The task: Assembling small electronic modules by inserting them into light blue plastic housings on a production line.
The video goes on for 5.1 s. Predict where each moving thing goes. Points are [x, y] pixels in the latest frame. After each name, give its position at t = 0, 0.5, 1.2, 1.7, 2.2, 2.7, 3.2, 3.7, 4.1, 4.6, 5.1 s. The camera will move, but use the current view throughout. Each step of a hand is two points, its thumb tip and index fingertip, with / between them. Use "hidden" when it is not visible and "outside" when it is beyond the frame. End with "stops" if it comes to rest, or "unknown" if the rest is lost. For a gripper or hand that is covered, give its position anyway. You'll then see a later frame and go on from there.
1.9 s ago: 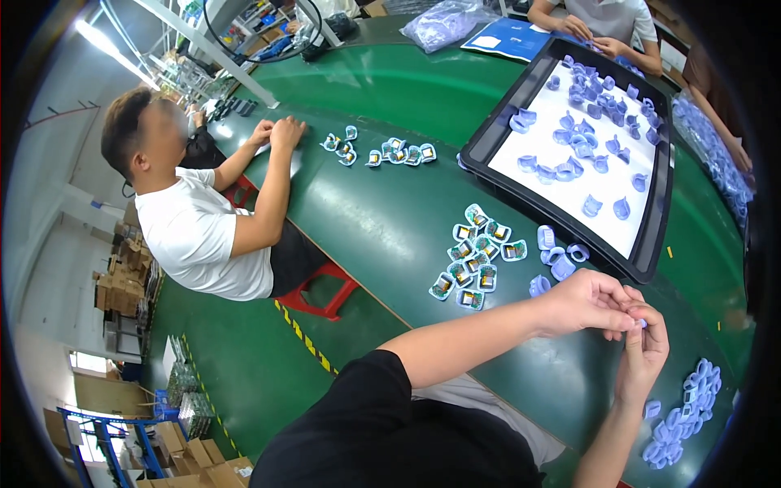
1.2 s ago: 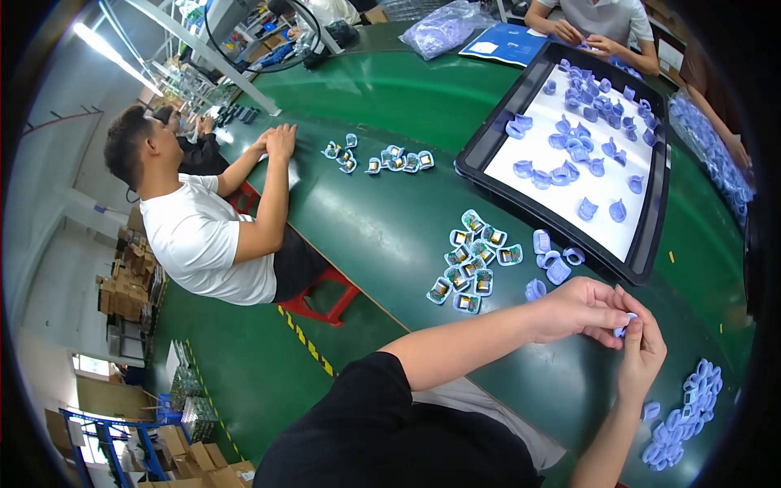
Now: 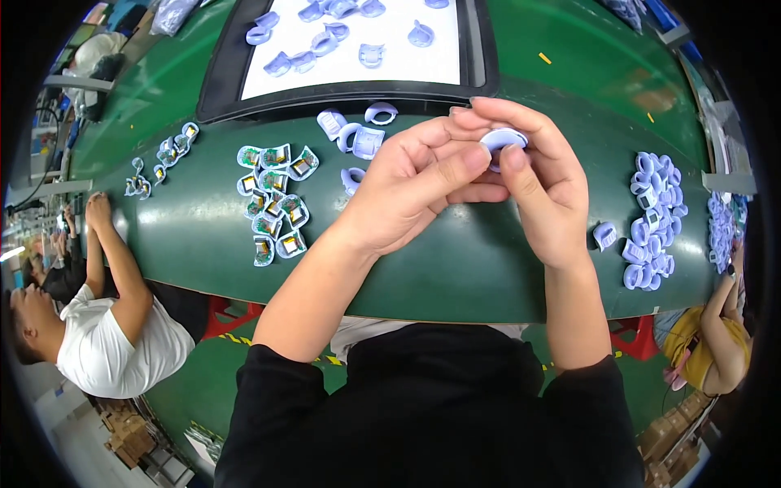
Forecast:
light blue assembled ring device with display: [502, 146] [509, 154] [507, 159] [499, 164] [559, 160] [585, 180] [606, 197] stops
light blue ring housing: hidden hidden hidden hidden [380, 188] [380, 188] [391, 183] [418, 173] [426, 163] [459, 135] [521, 94]
electronic module in light blue shell: [249, 156] [249, 156] [249, 156] [249, 156] [249, 156] [249, 156] [249, 156] [249, 156] [253, 153] [366, 120] [445, 125]
left hand: [479, 150]/[498, 130] [496, 173]/[501, 145] [490, 188]/[475, 167] [470, 171]/[466, 170] [494, 214]/[496, 205] [496, 214]/[497, 202] [288, 194]/[250, 162] [281, 175]/[254, 155] [263, 146]/[250, 148] [356, 103]/[367, 93] [434, 119]/[442, 101]
right hand: [507, 142]/[475, 114] [515, 138]/[484, 116] [548, 143]/[496, 124] [531, 143]/[492, 143] [560, 154]/[558, 147] [531, 168]/[527, 148] [408, 190]/[401, 167] [432, 178]/[437, 166] [436, 174]/[439, 160] [456, 148]/[471, 139] [503, 113]/[521, 81]

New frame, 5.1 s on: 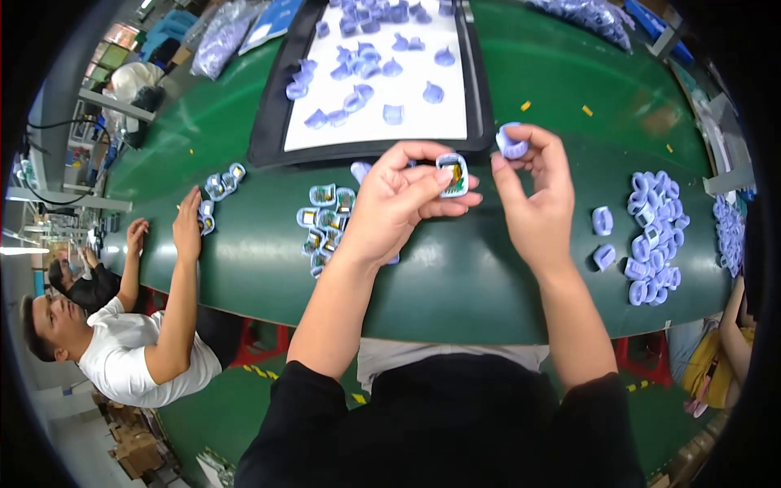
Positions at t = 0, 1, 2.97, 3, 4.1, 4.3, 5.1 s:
light blue ring housing: [511, 142] [497, 161] [487, 189] [488, 189] [473, 187] stops
electronic module in light blue shell: [451, 174] [463, 190] [472, 196] [473, 196] [471, 173] [478, 169] [474, 176]
left hand: [443, 170]/[449, 154] [440, 179]/[466, 163] [468, 204]/[468, 174] [468, 204]/[468, 173] [451, 184]/[475, 176] [453, 185]/[475, 184] [435, 176]/[454, 167]
right hand: [499, 159]/[511, 130] [516, 167]/[505, 128] [491, 182]/[473, 178] [491, 182]/[473, 179] [504, 172]/[468, 139] [497, 171]/[478, 152] [461, 182]/[440, 165]

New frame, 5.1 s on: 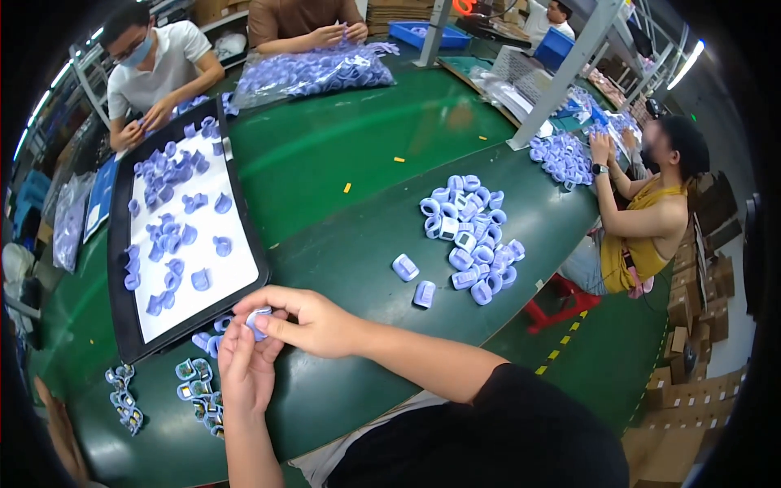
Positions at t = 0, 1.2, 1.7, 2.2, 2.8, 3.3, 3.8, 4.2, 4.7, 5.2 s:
light blue ring housing: [259, 323] [274, 308] hidden hidden [402, 294] stops
electronic module in light blue shell: [255, 320] [275, 303] hidden hidden [402, 294] stops
electronic module in light blue shell: [185, 370] [185, 370] [185, 370] [185, 370] [185, 370] [176, 364] [228, 312] [226, 317] [244, 322] [260, 322]
light blue ring housing: hidden hidden hidden [237, 403] [237, 403] [237, 403] [237, 403] [264, 390] [255, 306] [252, 322]
left hand: [242, 324]/[256, 305] [275, 324]/[311, 324] [305, 334]/[310, 327] [315, 322]/[314, 322] [175, 374]/[173, 376] [167, 356]/[166, 368] [222, 313]/[221, 287] [214, 318]/[217, 293] [226, 324]/[234, 300] [237, 325]/[246, 300]
right hand: [258, 322]/[240, 315] [280, 314]/[276, 300] [355, 271]/[364, 267] [304, 291]/[301, 288] [279, 394]/[241, 390] [277, 396]/[238, 394] [278, 394]/[266, 386] [287, 387]/[279, 381] [278, 298]/[267, 282] [273, 311]/[261, 304]

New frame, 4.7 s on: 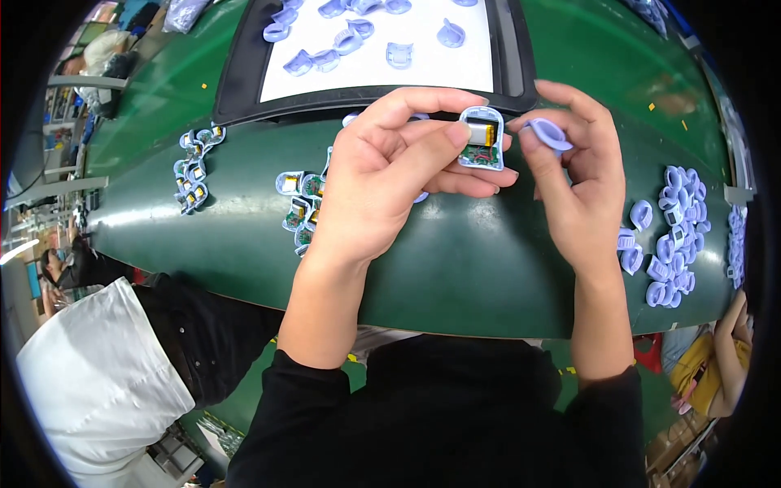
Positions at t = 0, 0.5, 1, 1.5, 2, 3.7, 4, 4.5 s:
electronic module in light blue shell: [481, 138] [497, 153] [502, 162] [502, 162] [503, 167] [478, 150] [500, 151] [490, 145]
light blue ring housing: [548, 135] [558, 159] [549, 174] [599, 145] [598, 138] [513, 150] [530, 154] [519, 147]
left hand: [453, 125]/[477, 101] [468, 135]/[494, 113] [479, 145]/[500, 129] [476, 140]/[500, 123] [478, 144]/[500, 127] [449, 145]/[454, 123] [462, 136]/[466, 114] [457, 133]/[462, 116]
right hand: [533, 140]/[534, 113] [527, 153]/[522, 134] [527, 159]/[514, 142] [565, 127]/[586, 120] [571, 124]/[583, 120] [494, 183]/[475, 122] [504, 172]/[489, 114] [490, 173]/[490, 104]

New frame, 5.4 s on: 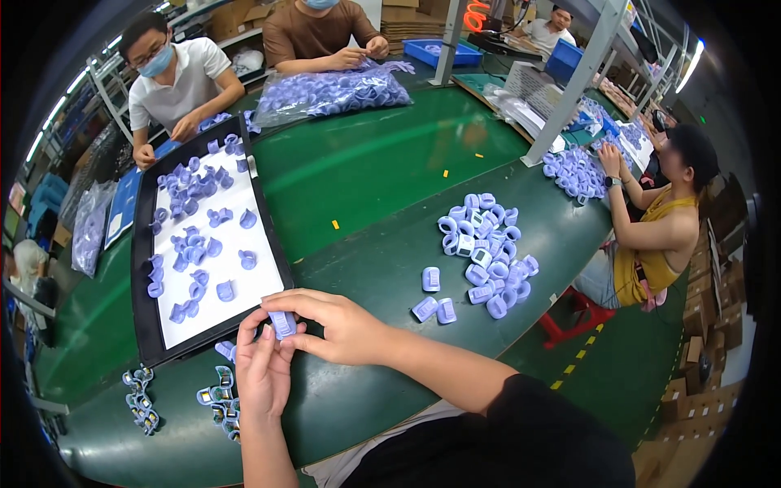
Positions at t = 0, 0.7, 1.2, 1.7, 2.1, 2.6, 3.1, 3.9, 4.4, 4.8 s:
electronic module in light blue shell: [282, 326] [276, 329] [285, 336] [288, 337] [291, 346] [291, 338] [286, 339] [278, 334] [280, 324] [289, 331]
light blue ring housing: [283, 322] [276, 326] [287, 332] [290, 331] [295, 339] [295, 330] [288, 338] [286, 343] [285, 324] [292, 328]
left hand: [266, 330]/[267, 311] [260, 333]/[266, 308] [270, 335]/[289, 319] [289, 338]/[289, 323] [299, 349]/[292, 335] [300, 341]/[293, 326] [277, 343]/[287, 325] [283, 345]/[295, 324] [278, 327]/[292, 313] [291, 331]/[298, 315]
right hand: [287, 339]/[269, 300] [293, 347]/[267, 307] [294, 341]/[275, 319] [297, 330]/[279, 323] [299, 336]/[285, 337] [297, 329]/[285, 331] [284, 332]/[269, 325] [303, 322]/[276, 317] [298, 309]/[284, 301] [297, 322]/[282, 321]

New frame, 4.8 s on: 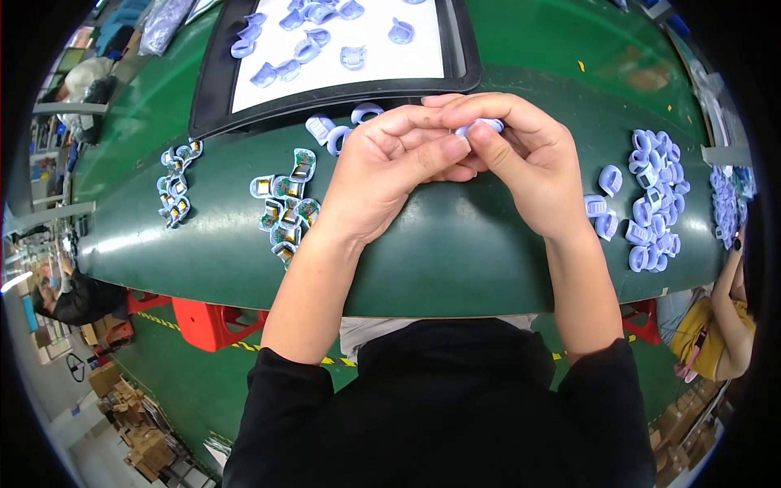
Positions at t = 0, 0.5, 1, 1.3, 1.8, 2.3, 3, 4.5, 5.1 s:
electronic module in light blue shell: [476, 129] [473, 131] [467, 136] [473, 144] [536, 146] [592, 193] [595, 191] hidden hidden
light blue ring housing: [484, 127] [478, 132] [469, 130] [475, 138] [536, 146] [592, 193] [595, 191] hidden hidden
electronic module in light blue shell: [303, 165] [303, 165] [303, 165] [303, 165] [303, 165] [303, 165] [303, 165] [455, 133] [463, 134]
light blue ring housing: hidden hidden hidden hidden [353, 191] [353, 191] [399, 210] [492, 90] [478, 99]
left hand: [453, 134]/[465, 119] [472, 137]/[490, 133] [471, 169]/[445, 138] [472, 176]/[450, 143] [486, 142]/[487, 150] [312, 143]/[300, 121] [292, 168]/[269, 140] [429, 122]/[449, 103] [425, 124]/[454, 106]
right hand: [480, 125]/[450, 113] [488, 112]/[462, 98] [510, 120]/[455, 97] [519, 124]/[465, 103] [544, 135]/[540, 128] [579, 181]/[581, 162] [422, 196]/[429, 183] [519, 96]/[504, 70] [532, 104]/[504, 68]

